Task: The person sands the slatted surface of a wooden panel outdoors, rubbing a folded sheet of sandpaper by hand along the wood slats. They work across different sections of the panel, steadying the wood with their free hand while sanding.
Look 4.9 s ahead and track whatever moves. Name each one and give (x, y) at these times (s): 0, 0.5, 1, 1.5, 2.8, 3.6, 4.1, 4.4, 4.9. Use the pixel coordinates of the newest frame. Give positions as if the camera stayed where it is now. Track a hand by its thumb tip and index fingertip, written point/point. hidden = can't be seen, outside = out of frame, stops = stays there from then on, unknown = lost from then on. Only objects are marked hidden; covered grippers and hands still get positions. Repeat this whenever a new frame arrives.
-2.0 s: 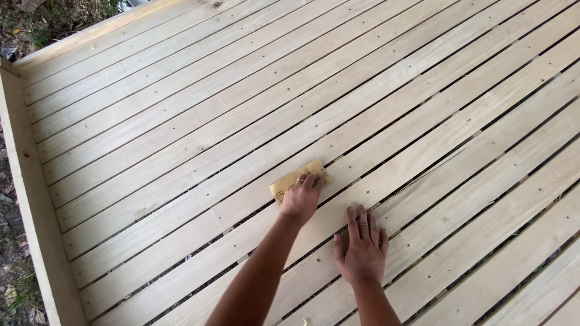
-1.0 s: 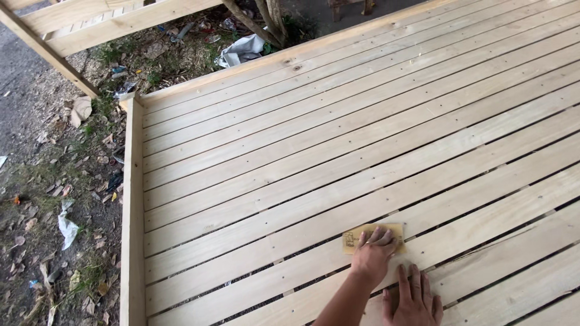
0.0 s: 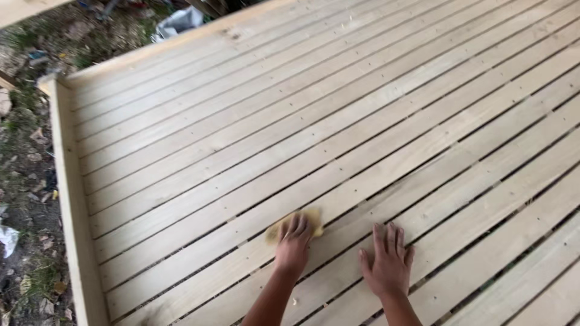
folded yellow-backed sandpaper: (295, 225) (240, 287) (327, 202) (316, 220) (330, 202) (274, 245) (339, 198) (236, 273) (300, 220)
left hand: (309, 239)/(312, 220) (255, 293)/(259, 275) (338, 210)/(341, 193) (335, 235)/(335, 217) (344, 210)/(343, 196) (289, 255)/(291, 239) (354, 206)/(354, 191) (248, 284)/(252, 262) (310, 232)/(312, 215)
right hand: (359, 250)/(376, 223) (363, 241)/(378, 222) (361, 243)/(380, 222) (360, 245)/(377, 224) (358, 244)/(376, 224) (360, 242)/(377, 221) (359, 243)/(377, 223) (361, 240)/(378, 220) (361, 236)/(378, 215)

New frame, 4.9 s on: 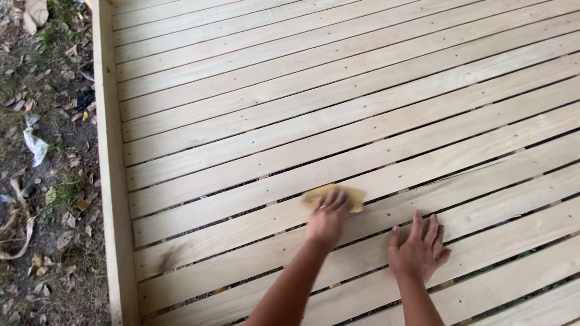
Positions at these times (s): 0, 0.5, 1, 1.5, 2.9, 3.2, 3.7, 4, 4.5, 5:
folded yellow-backed sandpaper: (333, 198) (219, 235) (221, 224) (226, 207) (183, 225) (192, 228) (181, 216) (194, 220) (181, 218) (194, 216)
left hand: (342, 213)/(348, 196) (239, 240)/(232, 216) (236, 232)/(235, 206) (204, 192)/(215, 189) (129, 209)/(148, 221) (128, 210)/(146, 224) stops
right hand: (394, 229)/(418, 211) (383, 209)/(421, 197) (372, 204)/(397, 191) (222, 198)/(220, 175) (165, 264)/(156, 244) (166, 257)/(158, 232) (164, 258)/(158, 230) (173, 250)/(163, 227) (160, 258)/(150, 234) (175, 246)/(165, 231)

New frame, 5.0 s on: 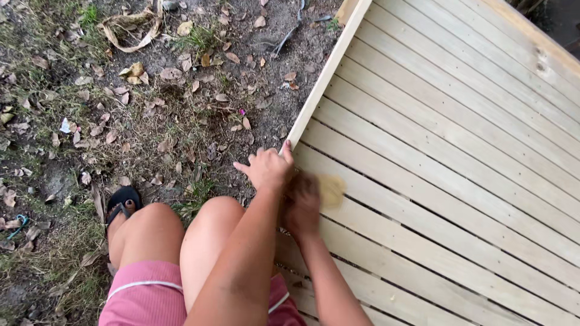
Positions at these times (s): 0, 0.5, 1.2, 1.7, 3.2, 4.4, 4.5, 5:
folded yellow-backed sandpaper: (324, 190) (350, 208) (332, 189) (315, 189) (434, 270) (331, 195) (327, 185) (324, 190)
right hand: (290, 196)/(291, 179) (325, 206)/(317, 188) (311, 202)/(310, 177) (280, 202)/(283, 181) (407, 248)/(414, 230) (301, 207)/(304, 185) (297, 201)/(299, 180) (292, 212)/(296, 186)

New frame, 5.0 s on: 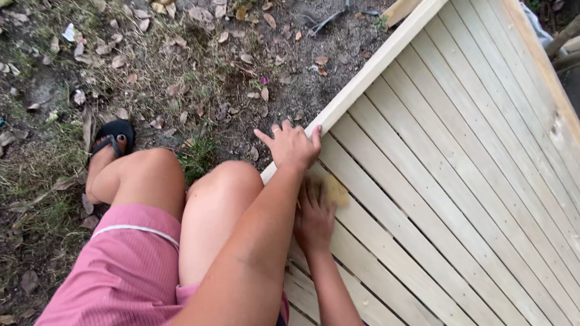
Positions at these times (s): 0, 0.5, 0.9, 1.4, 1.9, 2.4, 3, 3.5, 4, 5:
folded yellow-backed sandpaper: (330, 189) (378, 238) (328, 181) (329, 185) (329, 186) (330, 190) (325, 179) (453, 308) (332, 202) (370, 266)
right hand: (292, 201)/(303, 178) (358, 239)/(367, 215) (285, 177)/(297, 155) (299, 188)/(314, 170) (306, 199)/(315, 179) (315, 201)/(323, 181) (299, 193)/(307, 171) (426, 292)/(441, 286) (298, 197)/(303, 180) (347, 242)/(349, 231)

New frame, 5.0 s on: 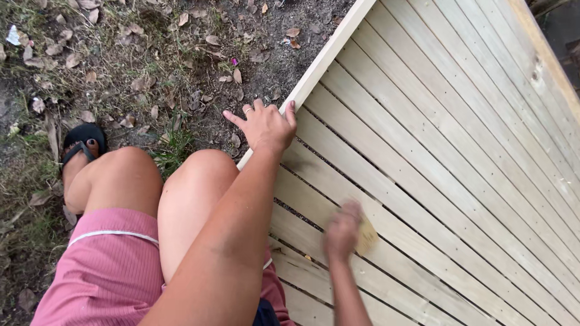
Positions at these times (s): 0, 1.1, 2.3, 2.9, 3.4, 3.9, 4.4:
folded yellow-backed sandpaper: (362, 232) (395, 240) (327, 187) (357, 231) (421, 284) (439, 299) (427, 292)
left hand: (290, 103)/(271, 118) (289, 103)/(271, 119) (319, 142)/(319, 109) (336, 206)/(345, 185) (329, 206)/(340, 186) (327, 206)/(339, 187) (340, 206)/(347, 184)
right hand: (337, 211)/(338, 201) (378, 223)/(387, 203) (298, 184)/(298, 168) (338, 222)/(346, 206) (409, 250)/(425, 245) (432, 264)/(446, 258) (413, 259)/(428, 249)

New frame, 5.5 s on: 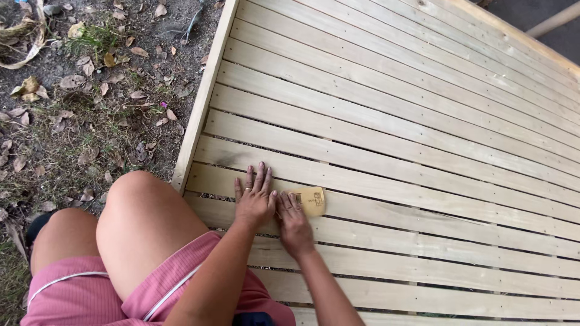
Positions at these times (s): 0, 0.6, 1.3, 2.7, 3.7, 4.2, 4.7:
folded yellow-backed sandpaper: (306, 202) (339, 212) (335, 211) (331, 211) (320, 212) (319, 210) (329, 208)
right hand: (283, 210)/(280, 190) (303, 196)/(306, 182) (307, 199)/(309, 185) (318, 193)/(320, 185) (305, 215)/(306, 201) (303, 213)/(302, 202) (304, 206)/(298, 197)

